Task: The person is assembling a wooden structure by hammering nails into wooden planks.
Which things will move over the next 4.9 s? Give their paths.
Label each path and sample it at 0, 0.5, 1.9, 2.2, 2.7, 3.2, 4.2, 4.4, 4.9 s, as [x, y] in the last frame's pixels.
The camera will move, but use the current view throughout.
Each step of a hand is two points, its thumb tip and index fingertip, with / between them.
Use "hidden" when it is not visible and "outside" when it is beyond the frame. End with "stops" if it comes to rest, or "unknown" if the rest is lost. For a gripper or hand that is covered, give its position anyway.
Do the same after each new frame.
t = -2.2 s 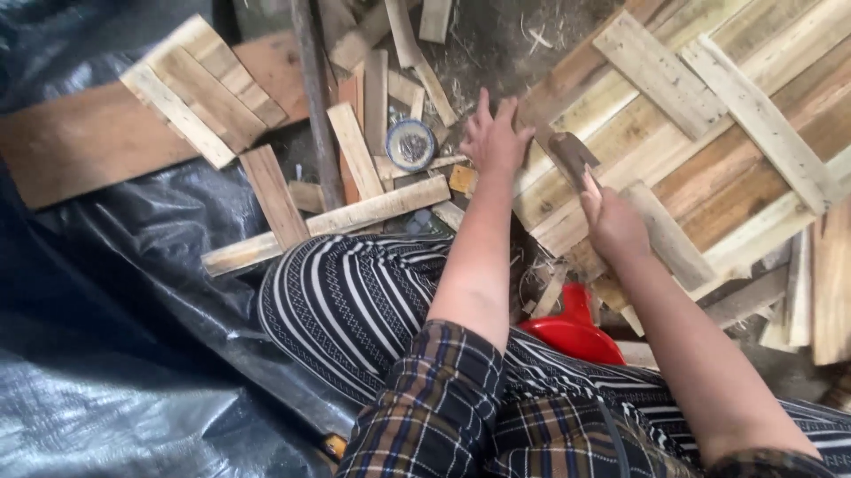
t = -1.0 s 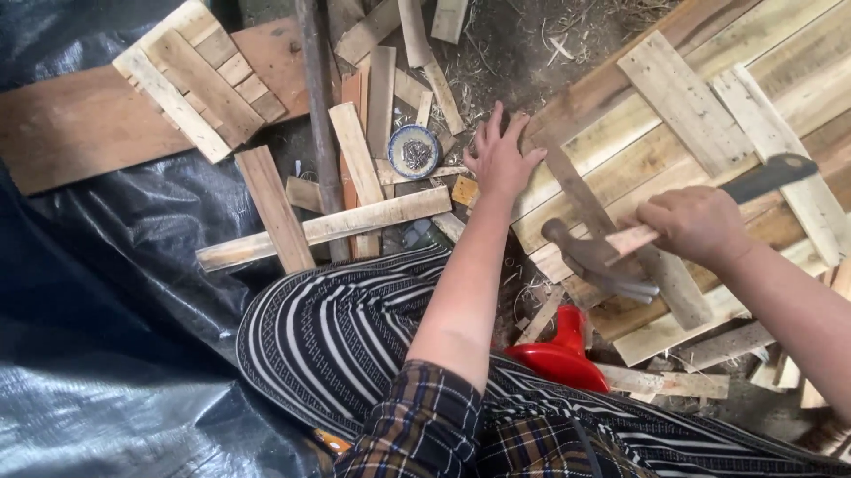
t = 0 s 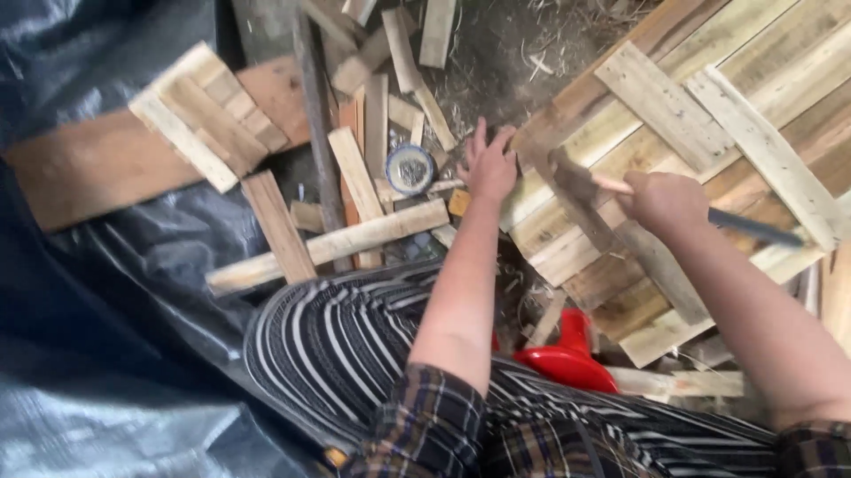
claw hammer: [618, 187] [639, 199] [639, 204] [638, 202] [635, 203] [632, 202] [616, 204] stops
left hand: [509, 152]/[514, 129] [509, 161]/[508, 136] [408, 159]/[410, 161] [410, 159]/[406, 154] [412, 160]/[410, 152] [484, 140]/[482, 137] [539, 166]/[532, 169] stops
right hand: [625, 199]/[639, 197] [630, 216]/[637, 232] [634, 216]/[639, 230] [632, 213]/[640, 227] [629, 213]/[637, 225] [627, 212]/[632, 228] [612, 216]/[616, 222] [614, 214]/[619, 223] [613, 213]/[614, 219]

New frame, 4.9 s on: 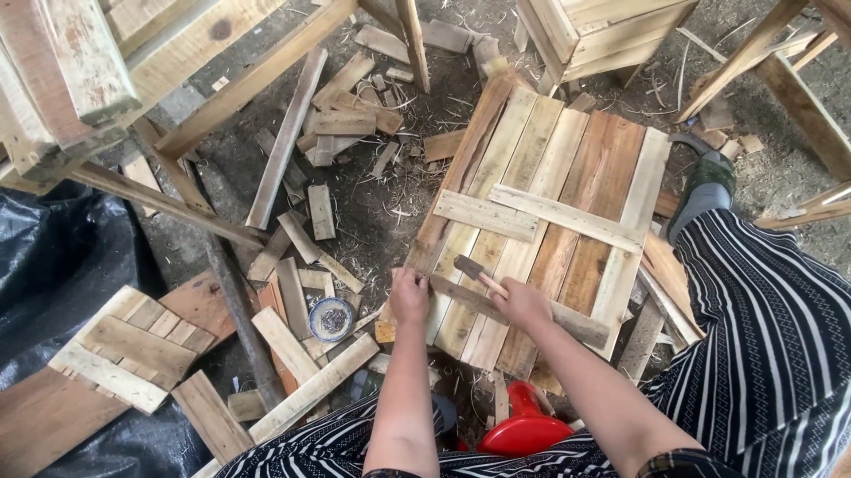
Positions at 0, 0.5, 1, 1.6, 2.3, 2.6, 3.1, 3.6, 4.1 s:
claw hammer: [495, 285] [469, 282] [464, 293] [447, 289] [452, 291] [452, 291] [452, 286] [447, 283] [460, 277]
right hand: [493, 296]/[499, 298] [469, 297]/[475, 289] [463, 310]/[472, 302] [456, 294]/[465, 291] [452, 298]/[459, 304] [452, 301]/[461, 306] [451, 296]/[459, 302] [451, 292]/[457, 296] [450, 288]/[462, 278]

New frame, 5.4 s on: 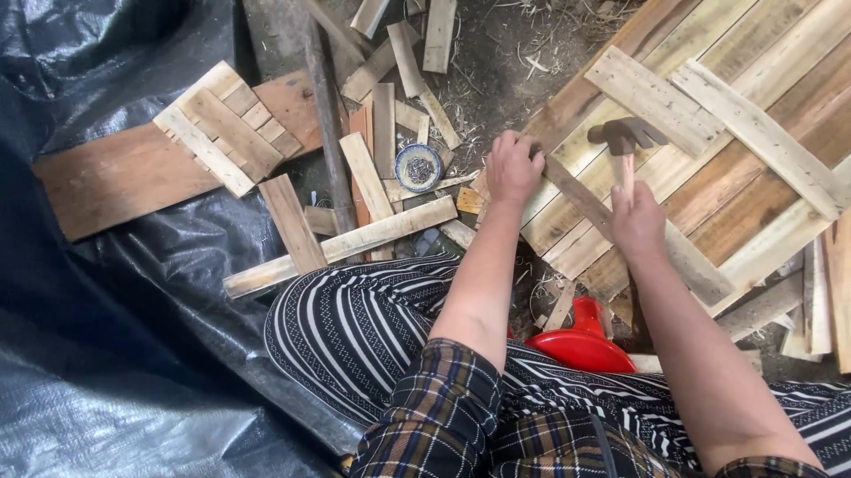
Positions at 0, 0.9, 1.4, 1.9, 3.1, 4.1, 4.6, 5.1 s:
claw hammer: [625, 175] [584, 189] [575, 190] [585, 202] [595, 197] [624, 176] [622, 179] [593, 181]
left hand: [542, 157]/[537, 147] [540, 162]/[534, 162] [533, 160]/[529, 158] [518, 162]/[533, 146] [542, 160]/[532, 152] [543, 159]/[535, 139] [546, 150]/[536, 149] [549, 150]/[538, 151]
right hand: [612, 188]/[618, 198] [574, 200]/[583, 203] [568, 204]/[581, 205] [579, 208]/[592, 201] [580, 206]/[592, 213] [608, 188]/[618, 198] [609, 192]/[619, 202] [582, 190]/[593, 193]

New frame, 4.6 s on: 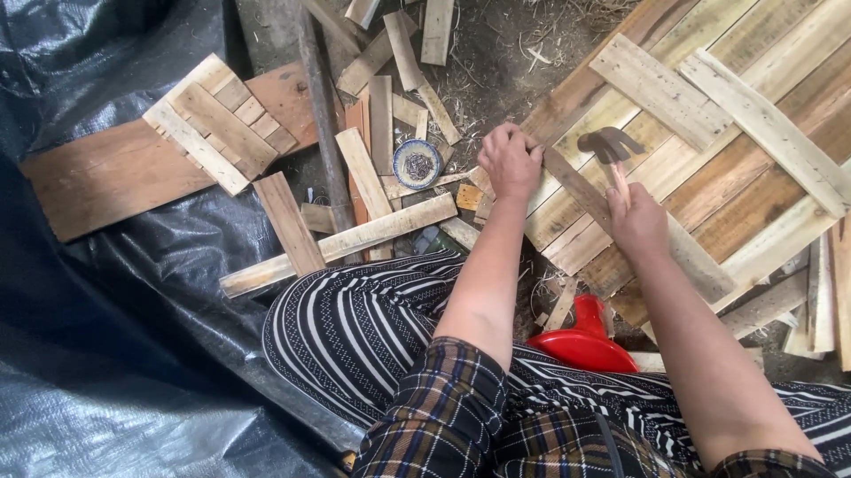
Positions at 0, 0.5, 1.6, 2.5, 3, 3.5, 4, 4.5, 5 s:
claw hammer: [618, 179] [590, 181] [586, 182] [581, 181] [575, 180] [585, 175] [591, 183] [585, 192] [576, 188]
left hand: [542, 150]/[533, 150] [545, 150]/[534, 151] [543, 152]/[537, 153] [541, 156]/[533, 154] [542, 158]/[533, 149] [532, 163]/[530, 137] [527, 164]/[528, 137] [523, 166]/[527, 139] [520, 168]/[527, 141]
right hand: [606, 192]/[616, 202] [579, 191]/[590, 193] [576, 193]/[589, 197] [573, 194]/[587, 198] [567, 194]/[584, 202] [580, 186]/[584, 173] [578, 198]/[589, 184] [581, 206]/[593, 208] [569, 194]/[583, 208]

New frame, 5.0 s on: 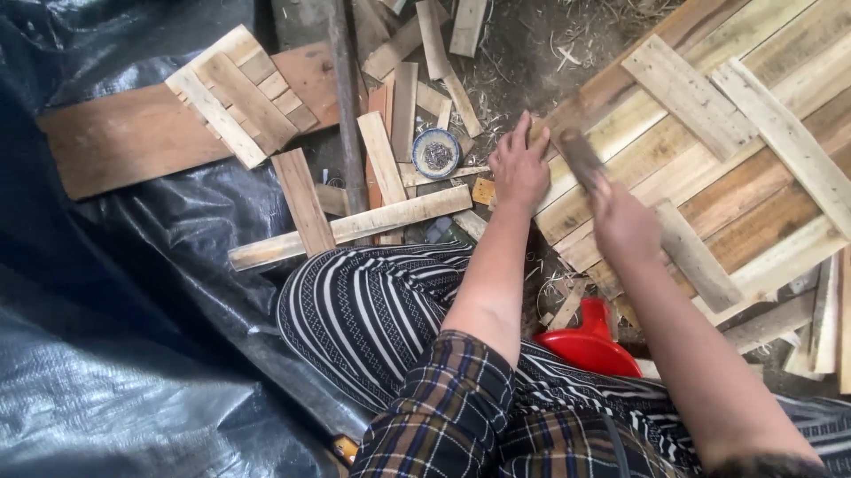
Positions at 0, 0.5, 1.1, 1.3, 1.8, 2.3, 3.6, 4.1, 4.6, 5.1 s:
claw hammer: [597, 183] [621, 179] [598, 169] [614, 171] [624, 168] [622, 131] [605, 159] [729, 135] [840, 263] outside
large wooden plank panel with battens: [758, 135] [758, 135] [758, 135] [758, 135] [758, 135] [758, 135] [758, 135] [758, 135] [757, 139] [776, 149]
left hand: [540, 159]/[550, 131] [538, 157]/[546, 131] [536, 162]/[531, 124] [537, 161]/[526, 117] [559, 185]/[500, 140] [561, 184]/[502, 138] [555, 183]/[499, 139] [555, 179]/[498, 137] [502, 163]/[503, 189] [564, 218]/[559, 225]
right hand: [590, 188]/[602, 203] [607, 189]/[623, 197] [591, 186]/[611, 196] [612, 177]/[628, 195] [643, 168]/[648, 159] [636, 142]/[647, 138] [598, 169]/[626, 180] [720, 141]/[722, 160] [804, 272]/[821, 276] [783, 238]/[827, 245]

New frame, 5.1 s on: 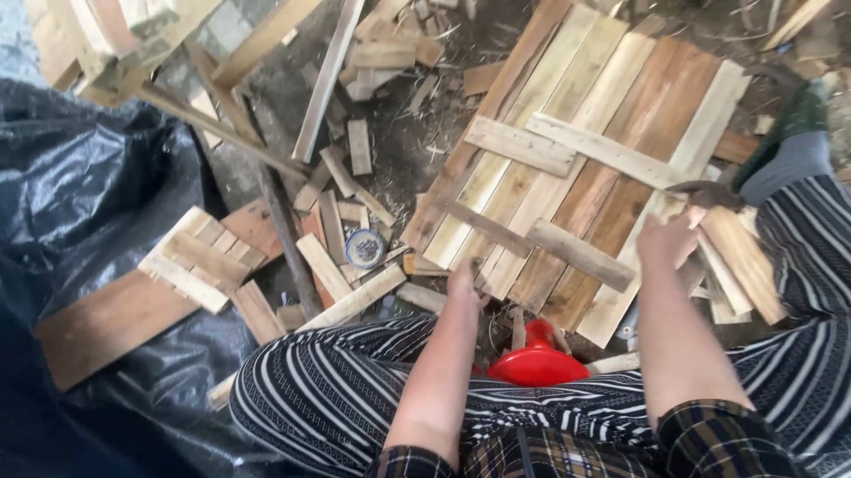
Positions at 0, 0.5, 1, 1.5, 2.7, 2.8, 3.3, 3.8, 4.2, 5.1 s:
claw hammer: [691, 219] [587, 342] stops
large wooden plank panel with battens: [581, 162] [555, 158] [489, 165] [516, 155] [481, 221] [481, 221] [481, 221] [481, 221] [481, 221] [447, 217]
small blue-rimmed bowl of nails: [364, 248] [364, 248] [364, 248] [358, 235] [507, 200] [531, 199] [696, 134] [670, 124] [660, 126] hidden
left hand: [474, 258]/[477, 265] [418, 225]/[425, 233] [344, 208]/[346, 214] [353, 247]/[349, 245] [483, 199]/[479, 189] [509, 196]/[504, 182] [406, 293]/[386, 252] [408, 322]/[395, 275] [396, 338]/[387, 286] [309, 287]/[319, 297]
right hand: [656, 219]/[691, 213] [628, 233]/[634, 239] [523, 251]/[514, 251] [517, 245]/[507, 252] [531, 201]/[525, 192] [545, 197]/[544, 184] [697, 146]/[692, 141] [678, 138]/[673, 140] [666, 150]/[658, 146] [580, 170]/[583, 170]

